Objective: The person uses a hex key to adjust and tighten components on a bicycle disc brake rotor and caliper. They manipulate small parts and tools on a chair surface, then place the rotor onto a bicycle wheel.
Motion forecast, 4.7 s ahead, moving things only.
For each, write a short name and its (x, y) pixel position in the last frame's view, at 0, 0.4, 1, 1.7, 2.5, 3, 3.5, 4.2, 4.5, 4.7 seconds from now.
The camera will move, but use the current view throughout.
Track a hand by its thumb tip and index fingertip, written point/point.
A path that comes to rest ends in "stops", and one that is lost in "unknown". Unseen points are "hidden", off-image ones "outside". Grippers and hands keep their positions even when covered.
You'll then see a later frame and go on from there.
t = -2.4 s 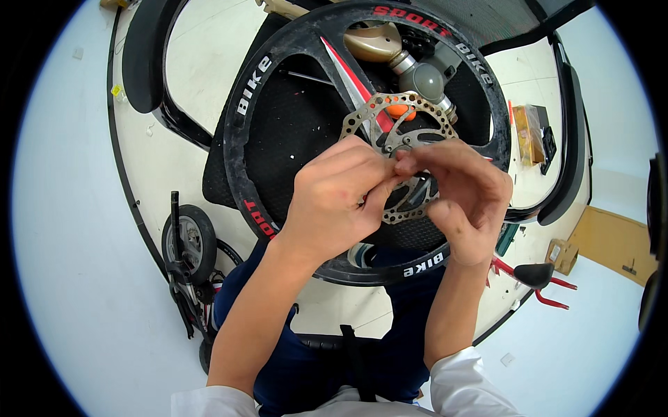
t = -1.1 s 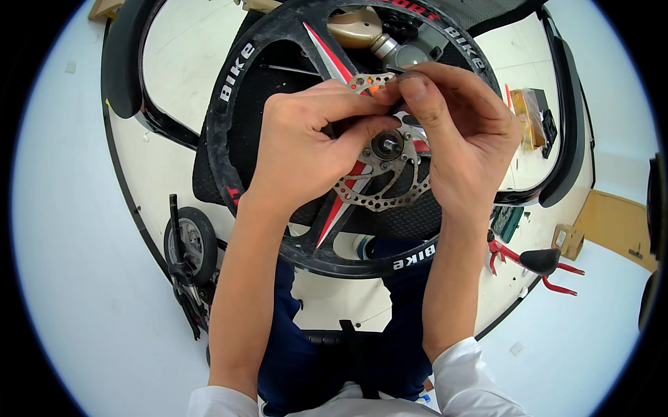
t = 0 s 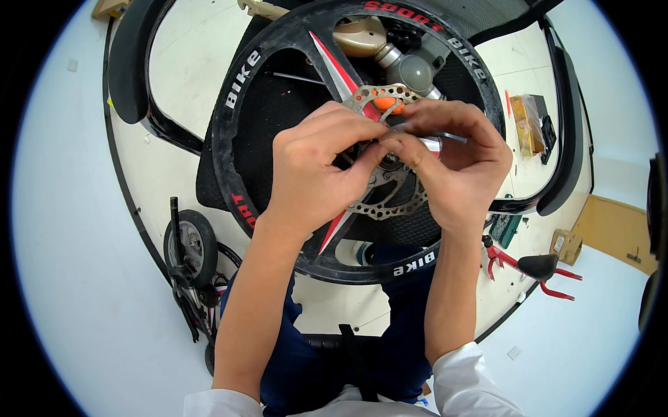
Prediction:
black L-shaped hex key: (433, 133) (419, 133) (427, 164) (418, 167) (450, 154) (456, 144) (459, 152) (460, 148) (474, 149) (469, 141)
left hand: (369, 144)/(381, 127) (363, 146)/(377, 127) (366, 152)/(377, 145) (376, 149)/(378, 141) (337, 115)/(328, 127) (335, 119)/(330, 133) (337, 110)/(334, 125) (333, 115)/(331, 130) (334, 114)/(334, 128) (335, 115)/(339, 129)
right hand: (400, 134)/(411, 105) (391, 140)/(400, 117) (438, 164)/(391, 148) (415, 208)/(391, 149) (434, 145)/(433, 159) (434, 136)/(430, 147) (434, 145)/(431, 157) (434, 139)/(432, 155) (444, 139)/(441, 156) (439, 130)/(438, 153)

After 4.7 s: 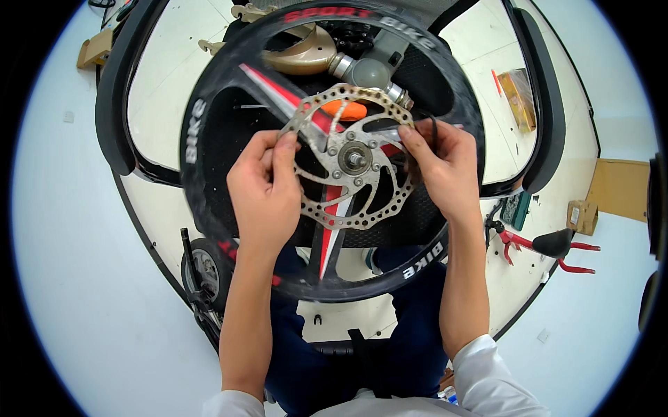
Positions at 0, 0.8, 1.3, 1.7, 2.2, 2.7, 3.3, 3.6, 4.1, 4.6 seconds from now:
black three-spoke bicycle wheel with brake rotor: (353, 158) (349, 163) (348, 161) (349, 167) (353, 168) (344, 165) (362, 147) hidden hidden hidden
black L-shaped hex key: (434, 132) (432, 134) (417, 143) (421, 147) (422, 144) hidden hidden hidden hidden hidden
left hand: (291, 137)/(300, 149) (279, 133)/(283, 160) (287, 123)/(301, 153) (285, 122)/(301, 153) (291, 134)/(304, 161) (282, 129)/(298, 160) (291, 92)/(307, 129) unknown
right hand: (401, 129)/(406, 151) (416, 134)/(411, 146) (393, 131)/(389, 152) (394, 132)/(396, 155) (395, 133)/(399, 157) (407, 122)/(396, 152) (425, 107)/(423, 136) unknown

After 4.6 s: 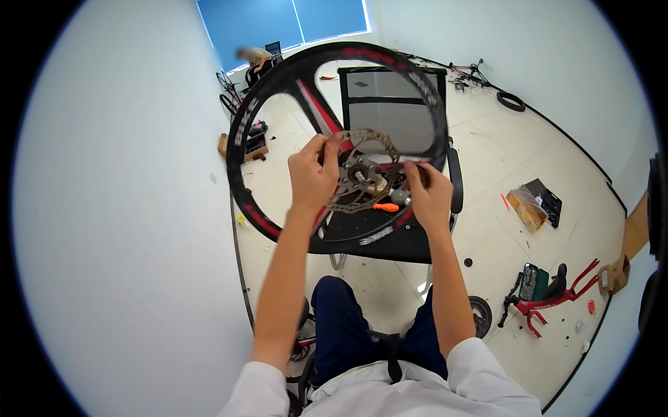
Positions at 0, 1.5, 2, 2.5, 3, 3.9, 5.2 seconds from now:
black three-spoke bicycle wheel with brake rotor: (355, 169) (267, 326) (263, 333) (309, 271) stops
black L-shaped hex key: hidden (471, 267) (465, 278) (452, 271) (413, 223) (426, 214) (406, 224)
black disc brake caliper: hidden hidden hidden (392, 178) (392, 178) (393, 184) (390, 235)
left hand: (335, 135)/(331, 154) (262, 345)/(270, 344) (271, 351)/(273, 343) (253, 314)/(255, 319) (394, 226)/(392, 221) (384, 173)/(385, 177) (390, 237)/(387, 226)
right hand: (406, 163)/(409, 175) (467, 270)/(469, 273) (456, 281)/(461, 285) (445, 269)/(444, 278) (407, 222)/(412, 224) (421, 212)/(424, 219) (395, 227)/(398, 229)

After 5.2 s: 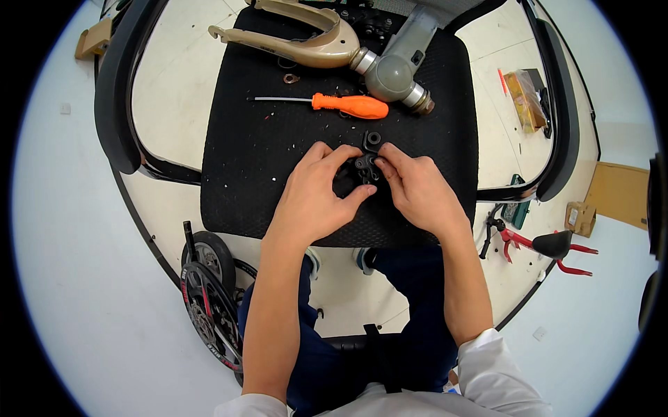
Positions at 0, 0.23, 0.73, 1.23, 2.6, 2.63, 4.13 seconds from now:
black L-shaped hex key: (403, 151) (394, 157) (384, 157) (400, 157) hidden hidden hidden
black disc brake caliper: (361, 170) (368, 169) (366, 168) (355, 170) (349, 167) (348, 167) (353, 168)
left hand: (367, 191)/(355, 155) (367, 188)/(356, 153) (369, 186)/(353, 152) (344, 147)/(333, 154) (351, 190)/(335, 159) (351, 191)/(335, 160) (361, 199)/(345, 159)
right hand: (380, 164)/(383, 164) (408, 158)/(408, 162) (393, 163)/(395, 164) (407, 157)/(408, 177) (366, 161)/(368, 172) (364, 162)/(366, 171) (365, 170)/(368, 169)

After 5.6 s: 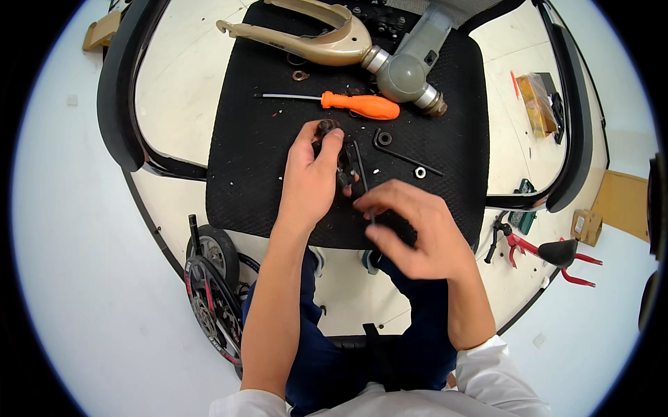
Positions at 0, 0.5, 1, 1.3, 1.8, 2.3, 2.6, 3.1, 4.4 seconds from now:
black L-shaped hex key: (362, 175) (395, 157) (367, 160) (368, 170) (364, 173) (358, 175) (355, 176) (418, 140) (435, 134)
black disc brake caliper: (337, 156) (348, 167) (348, 167) (351, 166) (355, 160) (354, 163) (350, 163) (342, 165) (343, 171)
left hand: (342, 131)/(348, 133) (332, 123)/(368, 143) (337, 131)/(361, 141) (342, 137)/(358, 142) (350, 143)/(353, 139) (344, 141)/(349, 144) (341, 142)/(346, 144) (327, 132)/(340, 143) (328, 127)/(360, 146)
right hand: (370, 230)/(363, 203) (419, 175)/(414, 165) (384, 176)/(381, 163) (379, 178)/(383, 172) (374, 179)/(377, 170) (370, 178)/(370, 171) (370, 182)/(376, 176) (419, 153)/(425, 142) (411, 156)/(415, 154)

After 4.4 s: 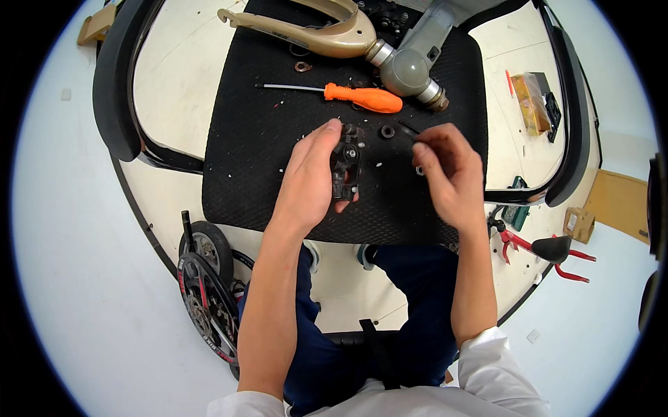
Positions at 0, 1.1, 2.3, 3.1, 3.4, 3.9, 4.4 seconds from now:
black L-shaped hex key: (422, 146) (417, 144) (394, 170) (427, 178) (412, 174) (405, 145) (396, 129)
black disc brake caliper: (347, 163) (368, 173) (365, 151) (359, 176) (358, 171) (347, 146) (327, 115)
left hand: (333, 117)/(363, 138) (358, 125)/(384, 151) (363, 138)/(360, 125) (352, 125)/(382, 156) (347, 123)/(372, 149) (340, 112)/(345, 110) (338, 117)/(319, 111)
right hand: (414, 149)/(418, 147) (451, 108)/(432, 103) (383, 176)/(388, 161) (464, 227)/(426, 176) (444, 193)/(439, 181) (464, 136)/(440, 128) (440, 141)/(425, 132)

